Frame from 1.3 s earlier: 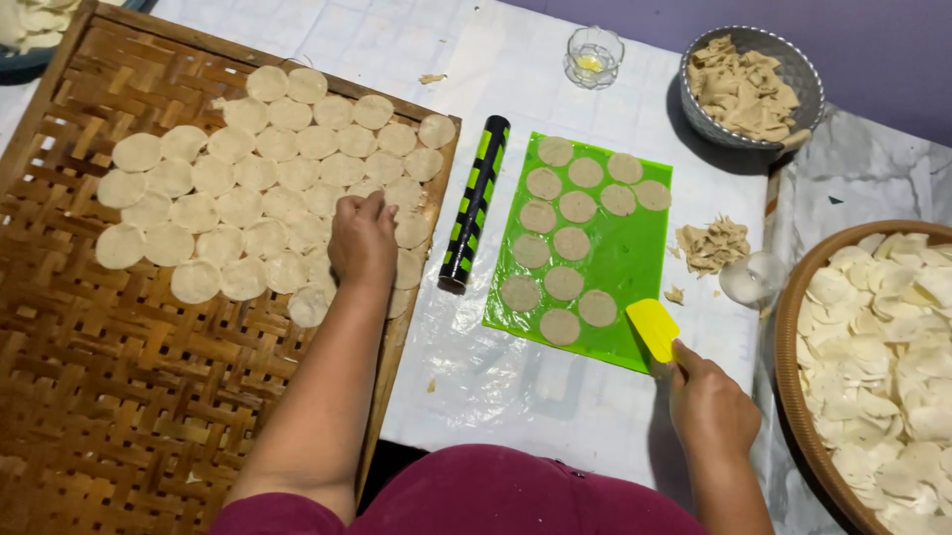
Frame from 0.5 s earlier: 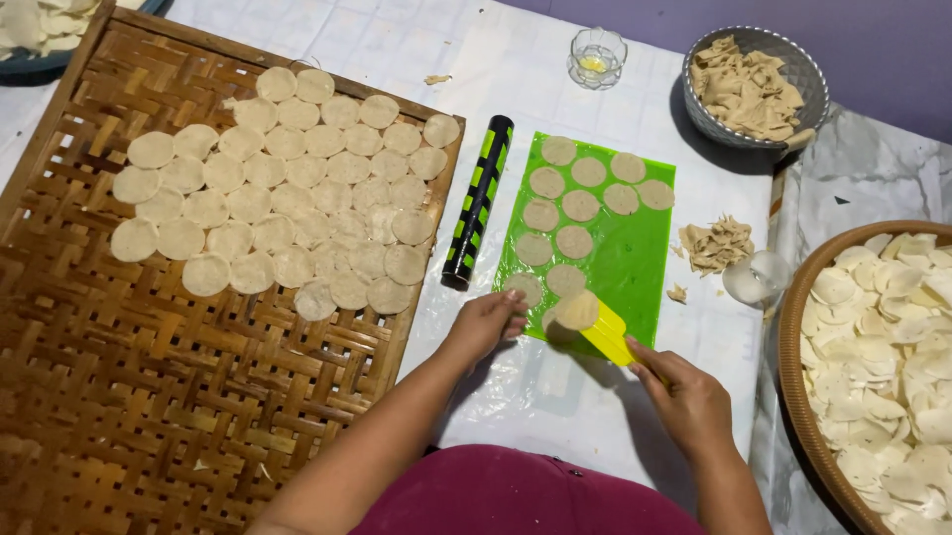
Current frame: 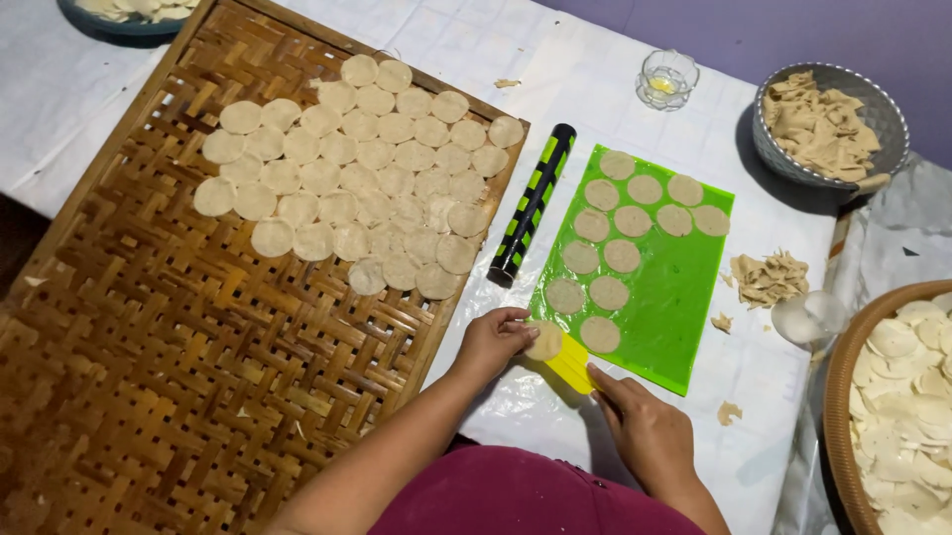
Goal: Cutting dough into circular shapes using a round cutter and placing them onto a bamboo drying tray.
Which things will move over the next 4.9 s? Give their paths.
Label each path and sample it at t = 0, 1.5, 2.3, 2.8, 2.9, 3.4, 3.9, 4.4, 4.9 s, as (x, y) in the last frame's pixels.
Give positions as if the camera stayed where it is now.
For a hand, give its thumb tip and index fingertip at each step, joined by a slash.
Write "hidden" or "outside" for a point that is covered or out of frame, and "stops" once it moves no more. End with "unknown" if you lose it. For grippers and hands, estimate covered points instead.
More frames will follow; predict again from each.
yellow spatula: (571, 364) (553, 361) (662, 307) (642, 286) (642, 284) (558, 326) (557, 315) (588, 339) (603, 348)
round dough disc: (541, 340) (345, 271) (327, 274) stops
round dough disc: (622, 256) (622, 256) (622, 256) (622, 256) (622, 256) (515, 303) (429, 258) (302, 97) (298, 93)
left hand: (532, 337)/(530, 317) (327, 271)/(307, 234) (313, 270)/(281, 243) (436, 315)/(432, 287) (443, 317)/(440, 287) (480, 289)/(506, 308) (423, 258)/(426, 248) (296, 94)/(298, 83) (294, 87)/(292, 80)
right hand: (598, 399)/(594, 369) (582, 399)/(579, 368) (678, 344)/(683, 328) (655, 316)/(655, 306) (657, 314)/(658, 301) (590, 357)/(583, 332) (584, 351)/(583, 324) (609, 374)/(612, 348) (621, 371)/(623, 346)

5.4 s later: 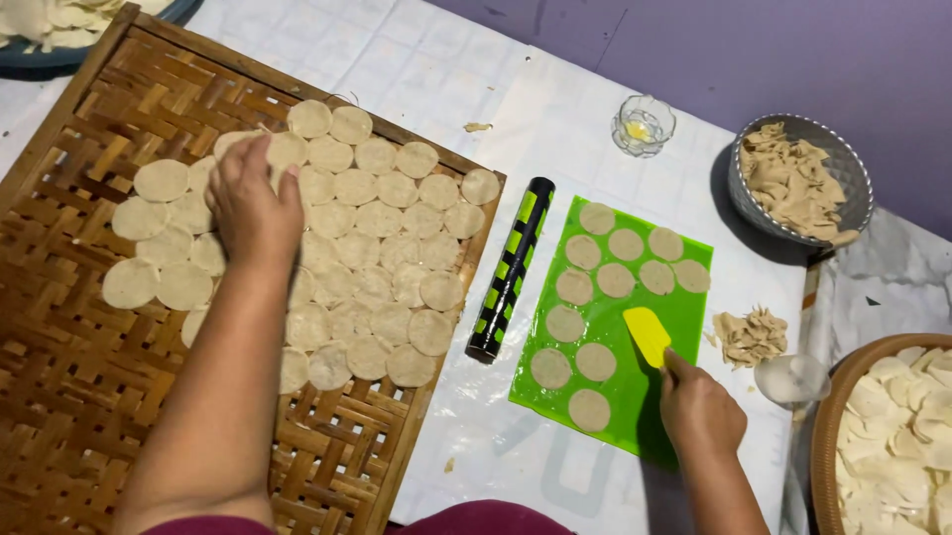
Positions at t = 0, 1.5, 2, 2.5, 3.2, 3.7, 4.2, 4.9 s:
yellow spatula: (650, 339) (505, 428) (515, 421) (592, 390) (656, 405) (574, 432) (502, 434) (522, 422)
round dough disc: (614, 279) (397, 396) (260, 395) (249, 375) (232, 404) stops
round dough disc: (595, 361) (595, 361) (595, 361) (595, 361) (595, 361) (524, 402) (393, 407) (189, 395)
left hand: (292, 174)/(266, 142) (391, 408)/(388, 397) (238, 396)/(241, 391) (225, 372)/(231, 364) (288, 409)/(275, 383) (469, 406)/(488, 404) (381, 419)/(378, 406) (159, 406)/(165, 389)
right hand: (668, 375)/(667, 360) (543, 463)/(533, 429) (553, 459)/(543, 426) (624, 436)/(622, 406) (687, 446)/(683, 425) (611, 472)/(603, 439) (544, 472)/(534, 438) (559, 463)/(555, 429)

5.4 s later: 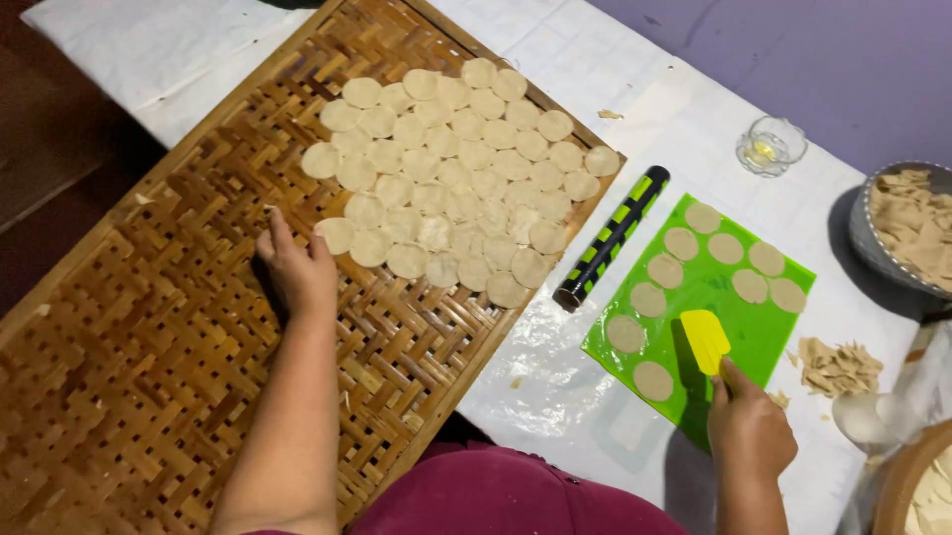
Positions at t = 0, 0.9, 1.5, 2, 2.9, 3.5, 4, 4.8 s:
yellow spatula: (707, 343) (640, 333) (555, 349) (565, 351) (576, 349) (716, 373) (707, 417) (609, 381)
round dough disc: (649, 300) (617, 304) (514, 318) (322, 205) (337, 204) stops
round dough disc: (653, 380) (653, 380) (653, 380) (653, 380) (653, 380) (653, 380) (653, 380) (568, 358)
left hand: (315, 234)/(276, 214) (500, 304)/(511, 292) (495, 313)/(497, 303) (304, 211)/(293, 157) (303, 191)/(286, 145) (359, 222)/(335, 177) (481, 300)/(470, 257) (549, 354)/(557, 355)
right hand: (717, 382)/(727, 371) (663, 376)/(667, 354) (589, 389)/(581, 358) (595, 391)/(593, 363) (605, 388)/(605, 361) (737, 421)/(746, 402) (741, 461)/(736, 438) (636, 420)/(632, 392)

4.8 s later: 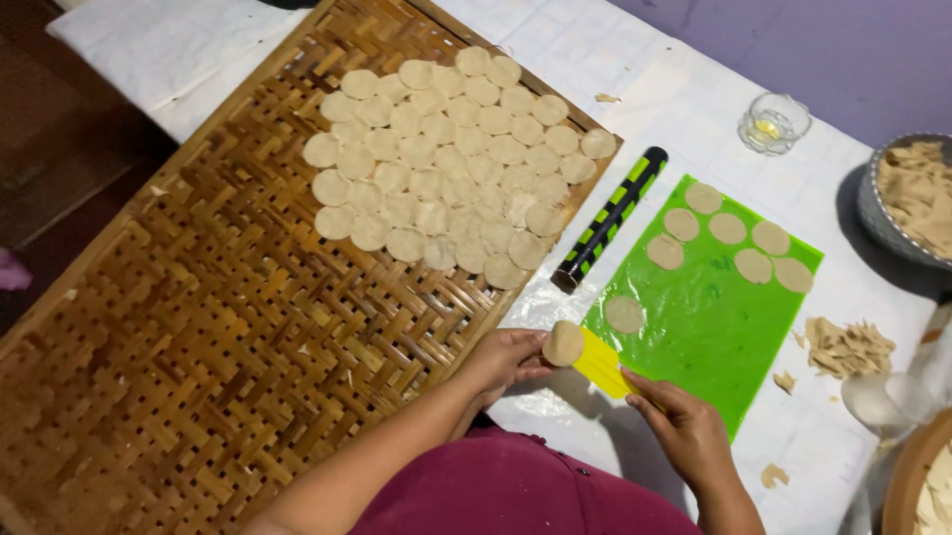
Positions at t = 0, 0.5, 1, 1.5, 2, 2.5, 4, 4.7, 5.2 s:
yellow spatula: (602, 366) (566, 347) (582, 351) (601, 343) (681, 355) (652, 347) (535, 329) (536, 336) (547, 333)
round dough disc: (562, 343) (420, 267) (306, 186) (289, 182) stops
round dough disc: (623, 314) (623, 314) (623, 314) (623, 314) (623, 314) (623, 320) (501, 307) (494, 307) (429, 269)
left hand: (543, 340)/(551, 341) (402, 271)/(406, 261) (288, 185)/(288, 176) (265, 188)/(254, 167) (365, 237)/(335, 199) (471, 301)/(458, 266) (491, 322)/(475, 297) (465, 303)/(471, 300) (408, 268)/(414, 261)
right hand: (630, 404)/(626, 376) (596, 386)/(595, 362) (610, 389)/(611, 364) (627, 384)/(630, 360) (715, 394)/(705, 381) (676, 384)/(678, 369) (568, 369)/(565, 338) (564, 374)/(565, 344) (576, 384)/(574, 347)

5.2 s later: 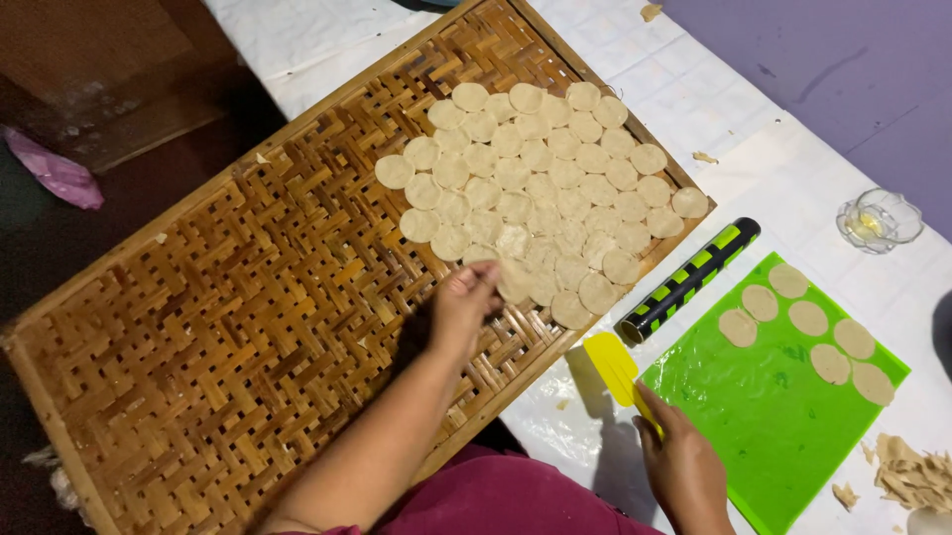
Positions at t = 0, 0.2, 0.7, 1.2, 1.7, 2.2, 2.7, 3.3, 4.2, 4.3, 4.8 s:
yellow spatula: (616, 370) (633, 370) (635, 367) (637, 363) (754, 383) (757, 358) (641, 361) (624, 341) (646, 348) (666, 343) (784, 345)
round dough disc: (512, 279) (409, 215) (397, 199) (391, 201) stops
round dough disc: (738, 327) (738, 327) (738, 327) (738, 327) (738, 327) (745, 323) (608, 328) (472, 194) (414, 120) stops
left hand: (495, 275)/(501, 269) (396, 215)/(398, 206) (381, 192)/(387, 187) (374, 195)/(379, 185) (435, 231)/(418, 194) (537, 298)/(536, 262) (584, 307)/(594, 325) (451, 197)/(455, 191) (392, 115)/(398, 108) (388, 120)/(375, 94) (508, 232)/(502, 197)
right hand: (637, 428)/(641, 390) (653, 426)/(658, 392) (654, 421)/(662, 390) (656, 418)/(661, 387) (766, 424)/(760, 407) (765, 394)/(767, 378) (665, 408)/(664, 373) (649, 389)/(648, 356) (666, 393)/(669, 370) (682, 389)/(688, 369) (791, 378)/(787, 366)

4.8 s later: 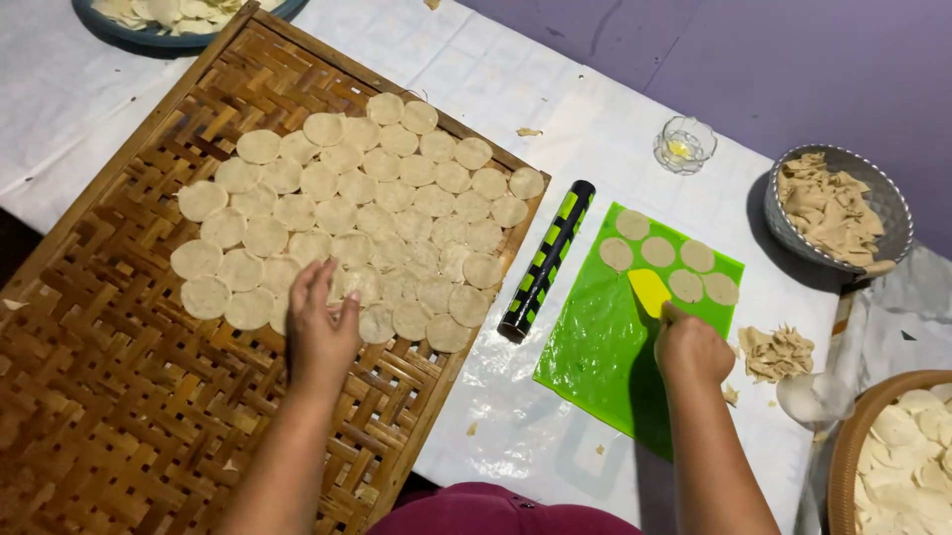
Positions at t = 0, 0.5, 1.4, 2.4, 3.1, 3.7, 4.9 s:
yellow spatula: (652, 294) (634, 277) (482, 349) (551, 335) (676, 282) (605, 301) (510, 327)
round dough disc: (616, 253) (610, 247) (329, 301) (177, 235) (177, 235) (177, 235) hidden
round dough disc: (657, 251) (657, 251) (657, 251) (657, 251) (657, 251) (572, 274) (214, 151)
left hand: (352, 297)/(333, 261) (408, 334)/(403, 306) (308, 312)/(279, 286) (129, 244)/(83, 214) (361, 329)/(346, 292) (447, 312)/(456, 298) (198, 148)/(199, 135)
right hand: (666, 323)/(660, 311) (650, 311)/(652, 291) (524, 386)/(511, 355) (580, 373)/(579, 349) (692, 297)/(703, 302) (632, 340)/(629, 315) (546, 356)/(536, 332)

